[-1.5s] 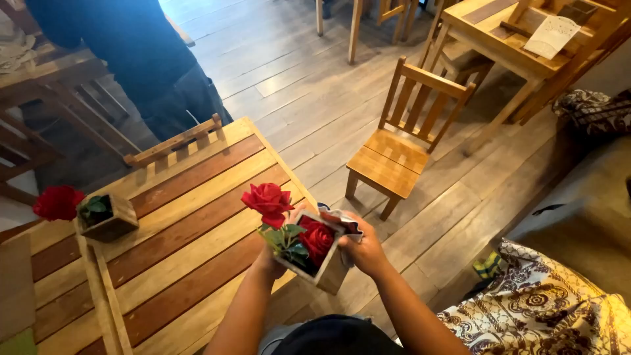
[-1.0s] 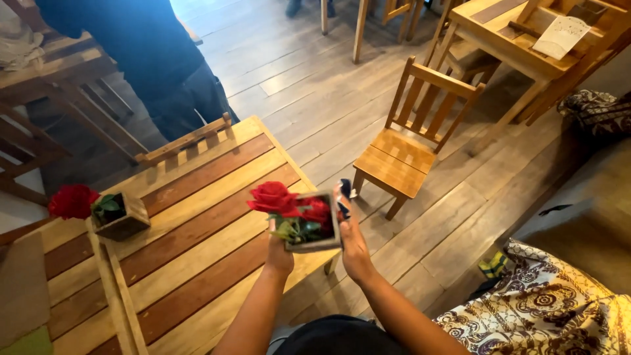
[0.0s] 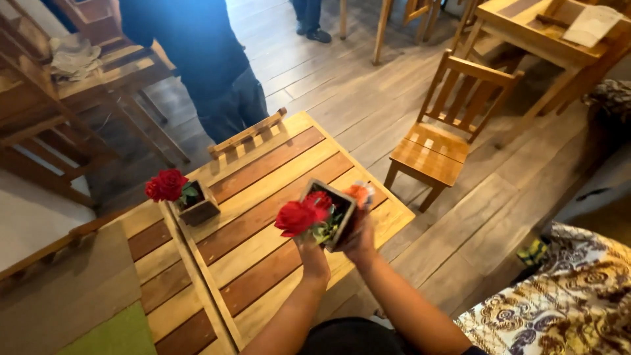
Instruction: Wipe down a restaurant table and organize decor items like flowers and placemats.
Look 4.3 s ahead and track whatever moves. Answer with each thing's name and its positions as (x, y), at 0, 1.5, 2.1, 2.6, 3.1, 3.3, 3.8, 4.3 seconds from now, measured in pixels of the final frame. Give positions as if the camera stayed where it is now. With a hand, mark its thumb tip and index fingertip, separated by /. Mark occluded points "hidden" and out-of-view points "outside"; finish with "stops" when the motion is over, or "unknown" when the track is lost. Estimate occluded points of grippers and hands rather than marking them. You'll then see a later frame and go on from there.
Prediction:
square wooden planter with red roses: (325, 215) (380, 202) (357, 180) (335, 219) (343, 255) (363, 269) (352, 260) (346, 238)
round white, blue and orange cloth: (360, 196) (399, 172) (390, 208) (381, 195) (370, 227) (388, 239) (392, 246) (378, 233)
left hand: (308, 223)/(300, 210) (353, 195)/(361, 187) (344, 178)/(347, 169) (312, 219)/(319, 212) (316, 244)/(324, 241) (342, 247)/(350, 252) (339, 240)/(348, 246) (322, 223)/(320, 209)
right hand: (364, 201)/(346, 191) (402, 176)/(379, 166) (385, 194)/(368, 193) (386, 179)/(368, 184) (369, 213)/(352, 226) (387, 225)/(365, 230) (394, 239)/(379, 242) (391, 218)/(385, 213)

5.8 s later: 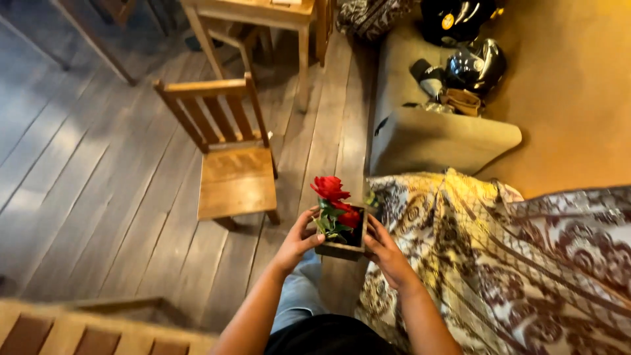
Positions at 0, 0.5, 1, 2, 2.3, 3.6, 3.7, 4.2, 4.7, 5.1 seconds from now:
square wooden planter with red roses: (341, 229) (311, 120) (333, 69) outside outside outside outside outside outside outside
left hand: (322, 237)/(319, 208) (296, 129)/(296, 114) (315, 80)/(313, 72) outside outside outside outside outside outside outside
right hand: (367, 236)/(367, 216) (330, 129)/(335, 120) (345, 82)/(351, 72) outside outside outside outside outside outside outside

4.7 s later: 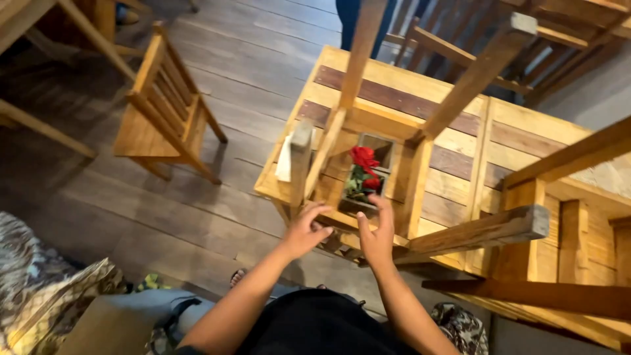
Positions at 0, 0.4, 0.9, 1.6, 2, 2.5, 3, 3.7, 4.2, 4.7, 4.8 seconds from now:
left hand: (330, 230)/(329, 207) (227, 237)/(224, 215) (104, 276)/(98, 254) (28, 256)/(18, 237) (22, 196)/outside outside outside outside outside outside outside
right hand: (361, 213)/(372, 197) (254, 242)/(245, 227) (139, 252)/(132, 238) (53, 228)/(43, 215) (52, 167)/(41, 155) outside outside outside outside outside outside

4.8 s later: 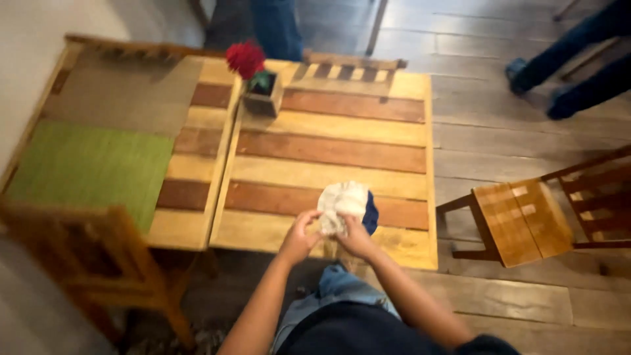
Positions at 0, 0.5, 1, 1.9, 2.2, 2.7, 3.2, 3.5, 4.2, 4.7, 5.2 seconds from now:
round white, blue and orange cloth: (347, 209) (348, 192) (348, 189) (291, 236) (291, 235) (337, 235) (363, 221) (330, 196) (331, 233) (263, 171) (273, 235)
left hand: (324, 231)/(320, 214) (347, 220)/(350, 199) (344, 212)/(349, 190) (267, 261)/(278, 247) (270, 261)/(281, 245) (324, 256)/(333, 238) (292, 243)/(297, 225) (259, 260)/(252, 241) (202, 226)/(203, 206) (187, 205)/(179, 186) (187, 204)/(178, 186)
right hand: (333, 234)/(339, 212) (347, 209)/(356, 191) (349, 196)/(356, 177) (275, 260)/(294, 244) (296, 252)/(325, 242) (417, 239)/(429, 234) (350, 226)/(369, 208) (310, 198)/(325, 175) (309, 226)/(330, 212) (238, 165)/(257, 150) (248, 238)/(265, 213)

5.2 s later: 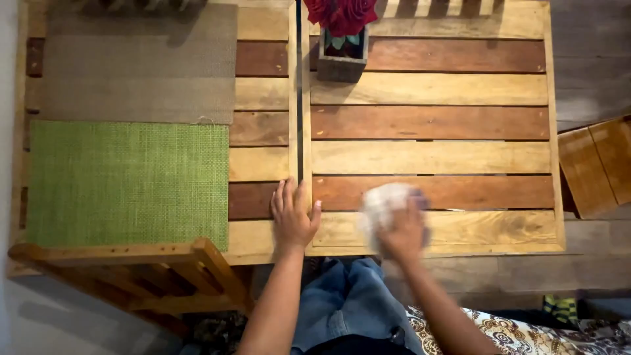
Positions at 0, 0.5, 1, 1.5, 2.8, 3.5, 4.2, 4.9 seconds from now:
round white, blue and orange cloth: (393, 217) (410, 125) (414, 218) (406, 121) (452, 235) (523, 214) (482, 135) (468, 156)
left hand: (318, 202)/(301, 182) (321, 203)/(306, 184) (315, 201)/(305, 183) (317, 199)/(305, 182) (331, 199)/(321, 179) (463, 138)/(462, 117) (476, 102)/(461, 81) (461, 140)/(457, 123)
right hand: (376, 227)/(393, 197) (392, 115)/(415, 97) (397, 222)/(413, 200) (389, 115)/(407, 97) (431, 236)/(452, 215) (502, 214)/(525, 196) (461, 144)/(468, 115) (448, 160)/(455, 136)

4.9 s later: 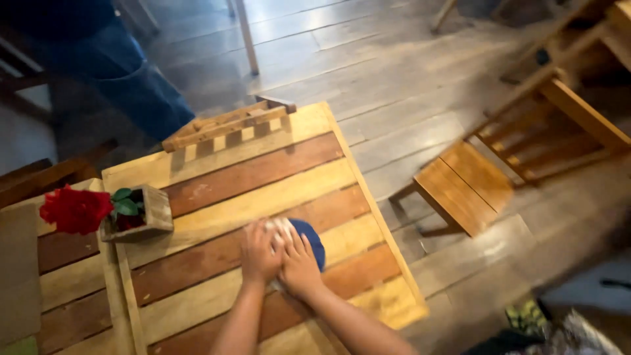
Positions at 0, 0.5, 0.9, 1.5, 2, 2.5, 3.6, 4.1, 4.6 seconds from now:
round white, blue and orange cloth: (293, 248) (279, 331) (238, 329) (356, 279) (298, 251) (338, 183) (229, 291) (252, 349) (248, 339)
left hand: (279, 238)/(271, 223) (270, 342)/(262, 308) (252, 340)/(243, 309) (370, 301)/(375, 273) (316, 257)/(302, 233) (349, 190)/(345, 165) (243, 309)/(240, 280) (254, 354)/(253, 320) (168, 285)/(136, 270)
right hand: (276, 260)/(273, 236) (281, 343)/(285, 312) outside/(312, 346) (358, 309)/(370, 290) (359, 250)/(371, 231) (364, 245)/(373, 227) (332, 302)/(348, 284) outside/(283, 329) (237, 343)/(245, 330)

